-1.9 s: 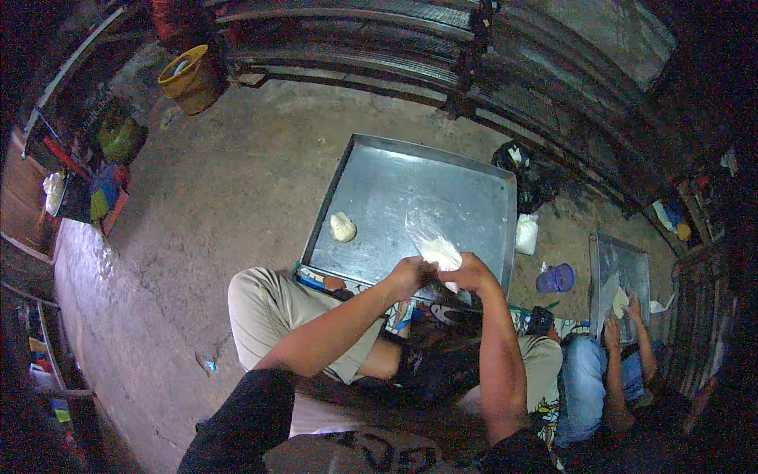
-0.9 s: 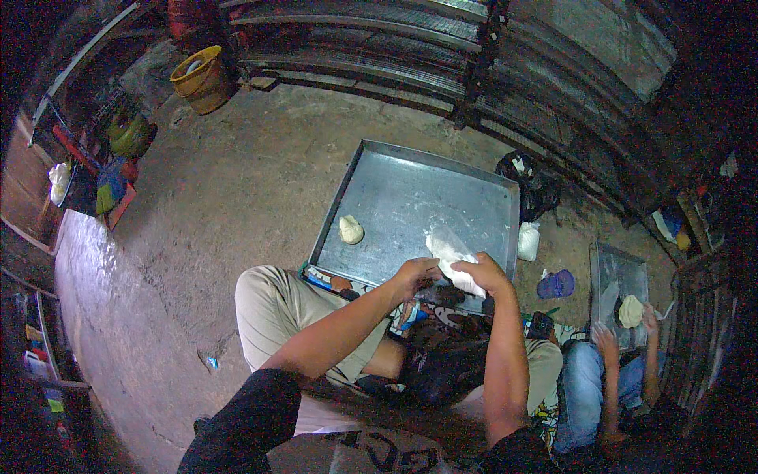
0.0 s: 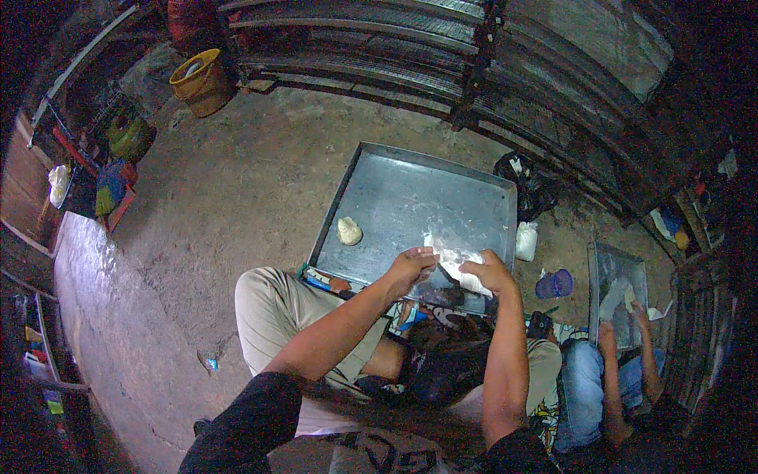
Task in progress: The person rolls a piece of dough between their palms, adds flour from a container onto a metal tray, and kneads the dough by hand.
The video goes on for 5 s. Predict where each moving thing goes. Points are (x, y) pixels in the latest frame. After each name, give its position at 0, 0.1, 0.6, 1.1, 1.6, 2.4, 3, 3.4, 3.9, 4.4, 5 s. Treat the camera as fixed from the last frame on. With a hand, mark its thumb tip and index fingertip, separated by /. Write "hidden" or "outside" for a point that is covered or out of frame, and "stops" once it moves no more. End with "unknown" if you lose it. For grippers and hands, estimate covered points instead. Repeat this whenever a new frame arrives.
clear plastic bag of flour: (459, 264) (463, 265) (468, 264) (463, 263) (428, 247) (291, 194) stops
purple plastic cup: (554, 284) (554, 284) (554, 284) (554, 284) (554, 284) (554, 284) (554, 284) (554, 284) (555, 281) (532, 243) (482, 243)
left hand: (435, 257)/(434, 253) (437, 256)/(435, 250) (427, 252)/(430, 255) (433, 237)/(445, 249) (416, 199)/(416, 203) (287, 174)/(282, 178) (291, 187)/(285, 194) (405, 253)/(408, 230) (427, 275)/(427, 241) (437, 289)/(437, 256) (439, 284)/(432, 252)
right hand: (462, 267)/(461, 262) (465, 267)/(464, 260) (471, 257)/(477, 249) (462, 267)/(466, 254) (438, 272)/(440, 246) (454, 266)/(458, 266) (481, 253)/(484, 253) (545, 290)/(561, 286) (545, 278)/(572, 283) (521, 245)/(548, 238) (469, 253)/(490, 228)

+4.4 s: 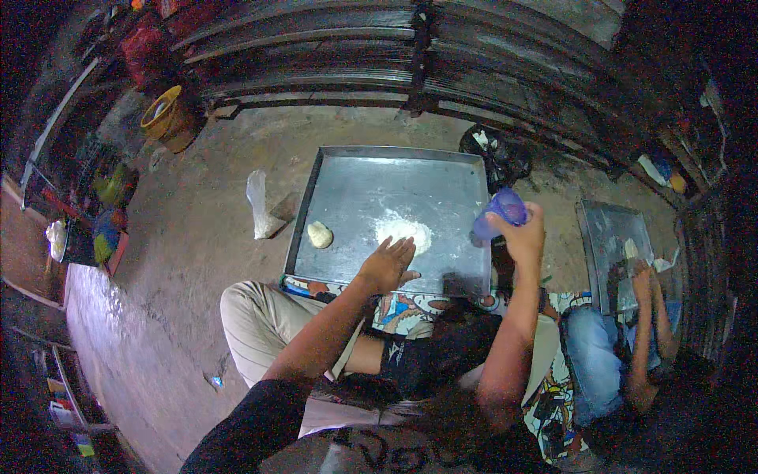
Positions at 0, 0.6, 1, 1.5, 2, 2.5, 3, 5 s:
purple plastic cup: (501, 213) (448, 223) (440, 230) (435, 232) (428, 233) (424, 234) stops
right hand: (492, 217)/(522, 205) (439, 235)/(457, 206) (434, 244)/(448, 212) (432, 246)/(444, 214) (429, 249)/(438, 214) (427, 249)/(436, 216) stops

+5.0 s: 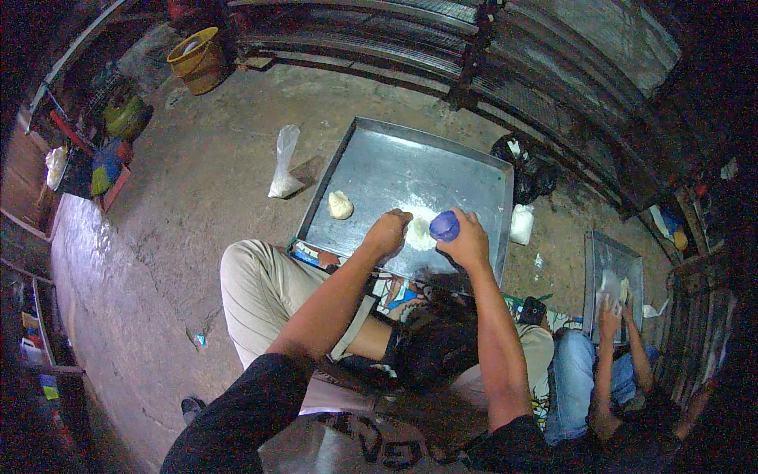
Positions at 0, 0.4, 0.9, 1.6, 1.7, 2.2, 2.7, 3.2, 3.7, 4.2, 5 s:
purple plastic cup: (445, 226) (490, 215) (542, 256) stops
left hand: (403, 227)/(409, 221) (400, 223)/(407, 206) (403, 222)/(411, 211) (396, 218)/(404, 205) (398, 222)/(406, 203) (402, 233)/(406, 216) (418, 225)/(419, 217) (398, 214)/(404, 202) (401, 229)/(410, 216) (407, 233)/(407, 225) (404, 239)/(400, 226)
right hand: (441, 243)/(455, 210) (481, 217)/(505, 199) (537, 248)/(560, 260) (482, 240)/(495, 223) (457, 247)/(463, 220) (444, 241)/(444, 223) (440, 230)/(441, 225) (444, 243)/(455, 225) (441, 246)/(445, 225) (436, 243)/(441, 233) (417, 250)/(437, 247)

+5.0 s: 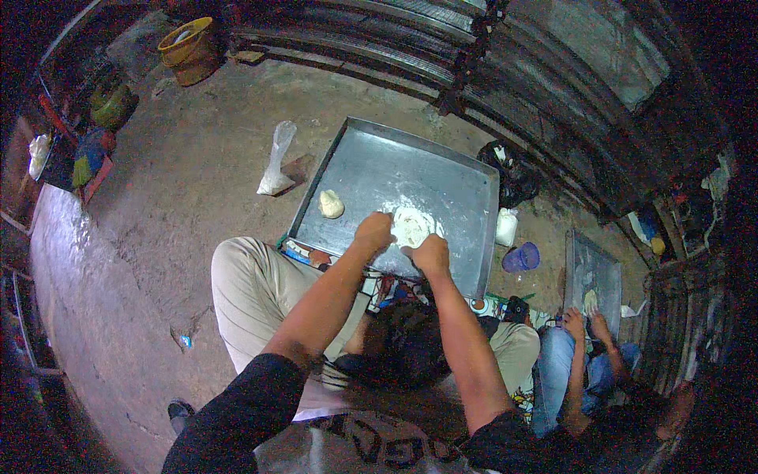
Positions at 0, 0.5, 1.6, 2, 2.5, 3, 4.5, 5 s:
left hand: (393, 239)/(389, 226) (401, 219)/(405, 210) (394, 228)/(405, 220) (395, 238)/(394, 224) (400, 229)/(396, 222) (398, 231)/(399, 222) (377, 222)/(381, 216) (386, 245)/(391, 235)
right hand: (406, 251)/(425, 247) (423, 231)/(430, 227) (429, 227)/(423, 222) (433, 231)/(431, 226) (426, 229)/(430, 225) (427, 227)/(423, 220) (400, 236)/(407, 226) (420, 242)/(416, 236)

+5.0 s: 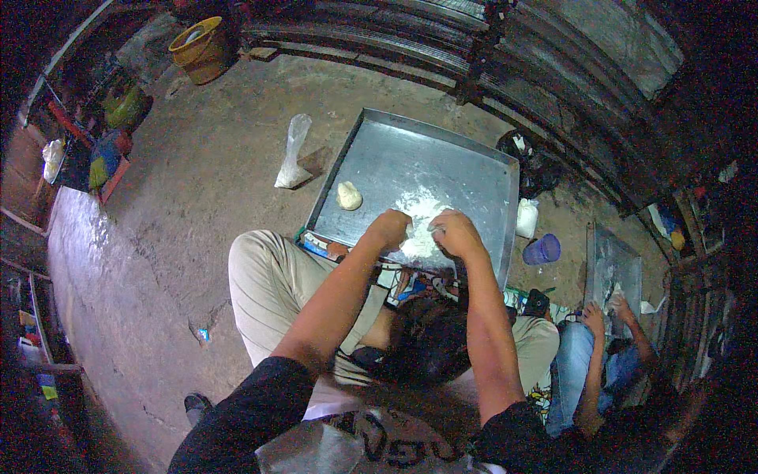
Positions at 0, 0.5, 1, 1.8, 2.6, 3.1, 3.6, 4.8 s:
left hand: (402, 236)/(407, 226) (386, 244)/(387, 236) (396, 226)/(398, 218) (415, 224)/(417, 208) (390, 221)/(391, 216) (390, 223)/(391, 218) (409, 251)/(406, 240) (401, 249)/(403, 238)
right hand: (436, 233)/(433, 227) (421, 232)/(421, 227) (444, 228)/(447, 220) (456, 223)/(461, 220) (408, 221)/(414, 209) (412, 235)/(412, 231) (449, 198)/(449, 194) (445, 245)/(439, 236)

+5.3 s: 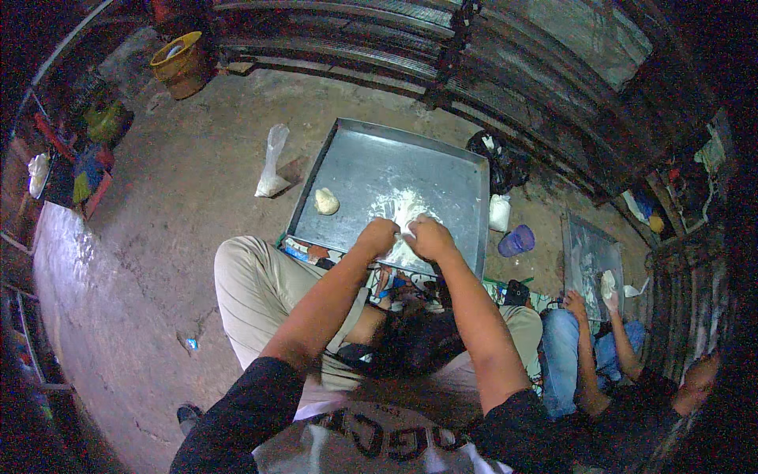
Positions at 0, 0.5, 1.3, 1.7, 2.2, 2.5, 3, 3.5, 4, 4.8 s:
pile of white flour mixture: (403, 231) (416, 236) (410, 232) (413, 235) (404, 229) (412, 233) (409, 237) (414, 232) (418, 239) (419, 240)
left hand: (393, 238)/(394, 234) (409, 248)/(412, 239) (390, 248)/(392, 234) (401, 236)/(412, 231) (386, 253)/(392, 226) (398, 239)/(399, 236) (390, 253)/(397, 238) (412, 248)/(414, 243) (413, 249)/(415, 243) (400, 233)/(405, 232)
right hand: (410, 239)/(416, 231) (438, 239)/(437, 235) (429, 233)/(425, 228) (431, 234)/(430, 233) (425, 240)/(426, 238) (431, 225)/(430, 223) (426, 242)/(429, 241) (433, 244)/(432, 242) (440, 243)/(440, 235) (444, 234)/(443, 230)

